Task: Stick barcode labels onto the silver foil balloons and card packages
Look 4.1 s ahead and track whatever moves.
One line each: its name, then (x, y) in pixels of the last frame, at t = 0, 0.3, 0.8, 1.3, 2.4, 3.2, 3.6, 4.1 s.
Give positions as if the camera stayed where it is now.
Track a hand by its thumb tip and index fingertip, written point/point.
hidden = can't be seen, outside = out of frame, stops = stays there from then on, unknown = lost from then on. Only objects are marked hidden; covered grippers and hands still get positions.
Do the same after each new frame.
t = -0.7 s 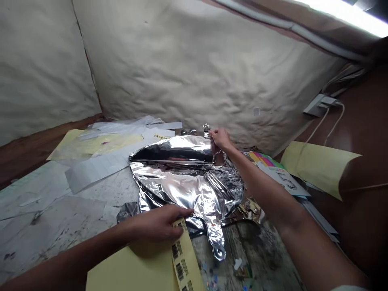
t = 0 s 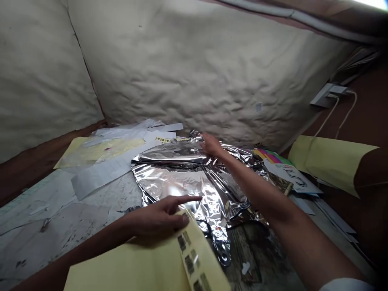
yellow barcode label sheet: (149, 267) (173, 247) (185, 237) (189, 242) (184, 258) (156, 261) (156, 283) (156, 285)
small barcode label: hidden (177, 195) (179, 190) (199, 192) (197, 198) (229, 200) (218, 214) (219, 212)
left hand: (189, 220)/(198, 196) (186, 187)/(184, 174) (190, 192)/(190, 185) (206, 192)/(202, 195) (199, 195)/(194, 206) (191, 194)/(182, 201) (199, 219)/(189, 224) (199, 223)/(186, 225)

